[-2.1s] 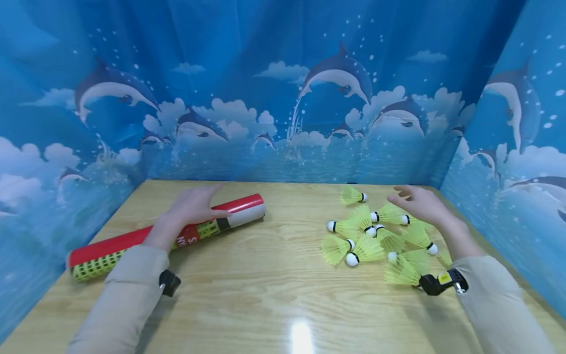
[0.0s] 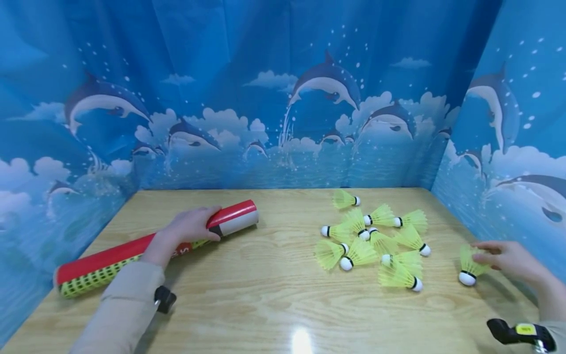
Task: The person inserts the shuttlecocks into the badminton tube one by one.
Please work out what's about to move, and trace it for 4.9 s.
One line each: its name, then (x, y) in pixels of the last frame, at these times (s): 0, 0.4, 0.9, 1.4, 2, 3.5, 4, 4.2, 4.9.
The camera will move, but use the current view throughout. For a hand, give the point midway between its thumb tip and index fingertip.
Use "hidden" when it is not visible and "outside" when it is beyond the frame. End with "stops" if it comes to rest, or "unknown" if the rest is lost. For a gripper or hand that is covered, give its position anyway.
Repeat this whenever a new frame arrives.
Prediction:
red badminton tube: (160, 247) (162, 238) (172, 228) (183, 226) (192, 228) (199, 227) stops
yellow shuttlecock: (471, 266) (464, 255) (450, 239) (423, 229) (385, 215) (310, 200) (297, 202) stops
left hand: (221, 222) (221, 215) (225, 208) (233, 212) (241, 216) (248, 218) (249, 219) stops
right hand: (471, 248) (468, 239) (453, 224) (429, 214) (388, 202) (317, 192) (303, 197) (301, 200) (298, 206)

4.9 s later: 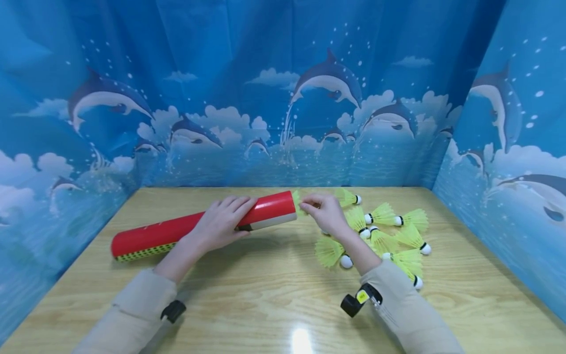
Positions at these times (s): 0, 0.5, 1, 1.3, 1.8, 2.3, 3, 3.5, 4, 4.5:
yellow shuttlecock: (348, 261) (348, 261) (348, 261) (348, 261) (348, 261) (348, 261) (348, 261) (348, 261) (348, 261) (363, 254)
right hand: (299, 204) (295, 204) (296, 208) (296, 209) (294, 210) (299, 212) (323, 211) (351, 218) (366, 230) (364, 238)

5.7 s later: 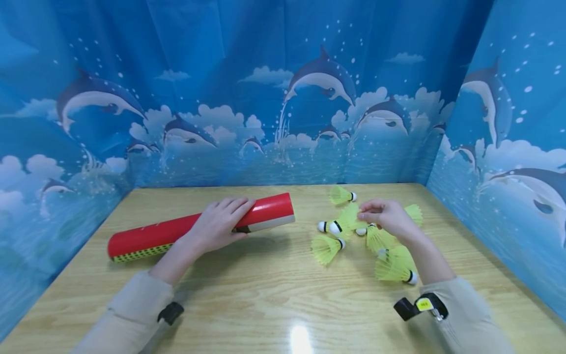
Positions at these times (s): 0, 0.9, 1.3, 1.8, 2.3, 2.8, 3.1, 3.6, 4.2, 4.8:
yellow shuttlecock: (347, 219) (300, 204) (295, 203) (293, 203) (294, 202) hidden hidden hidden hidden hidden
right hand: (357, 213) (308, 200) (301, 200) (296, 200) (295, 203) (292, 203) (292, 206) (291, 207) (298, 203) (326, 204)

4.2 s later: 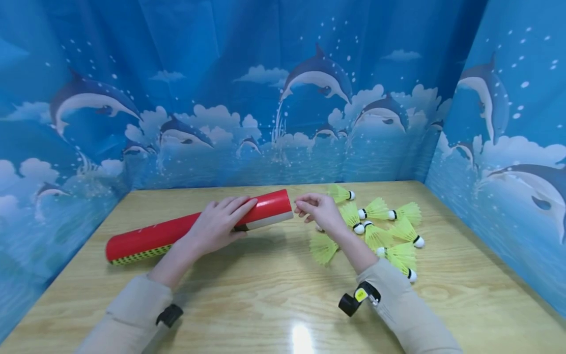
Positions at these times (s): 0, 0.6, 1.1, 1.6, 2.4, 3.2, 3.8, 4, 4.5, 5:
yellow shuttlecock: (319, 227) (319, 227) (319, 227) (332, 226) (329, 213) (304, 204) (295, 204) stops
right hand: (295, 202) (324, 204) (342, 214) (340, 218) (340, 207) (316, 196) (301, 200) (300, 200) stops

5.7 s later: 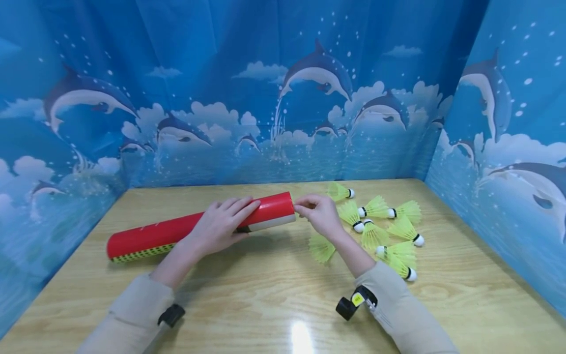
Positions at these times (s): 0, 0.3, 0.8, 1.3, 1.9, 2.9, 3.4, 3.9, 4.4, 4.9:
yellow shuttlecock: (398, 253) (398, 253) (398, 253) (398, 253) (398, 253) (398, 253) (398, 253) (396, 257) (407, 248) (401, 234)
right hand: (293, 206) (292, 209) (292, 211) (302, 207) (336, 206) (401, 225) (413, 237) (406, 240) (418, 232) (413, 216)

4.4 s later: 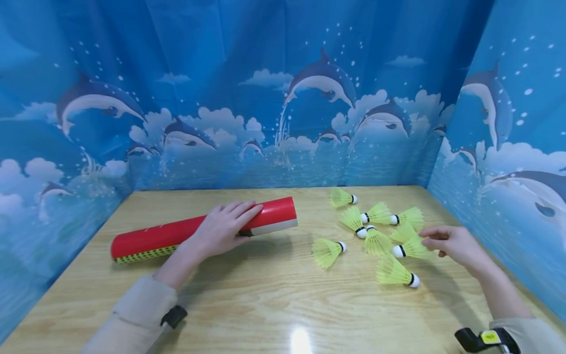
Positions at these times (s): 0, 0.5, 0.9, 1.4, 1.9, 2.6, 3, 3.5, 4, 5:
yellow shuttlecock: (413, 249) (407, 234) (390, 224) (370, 218) (349, 211) (313, 208) (307, 209) (304, 210) (305, 209) hidden
right hand: (421, 238) (416, 222) (400, 213) (380, 207) (358, 201) (320, 198) (310, 201) (302, 203) (305, 202) (297, 209)

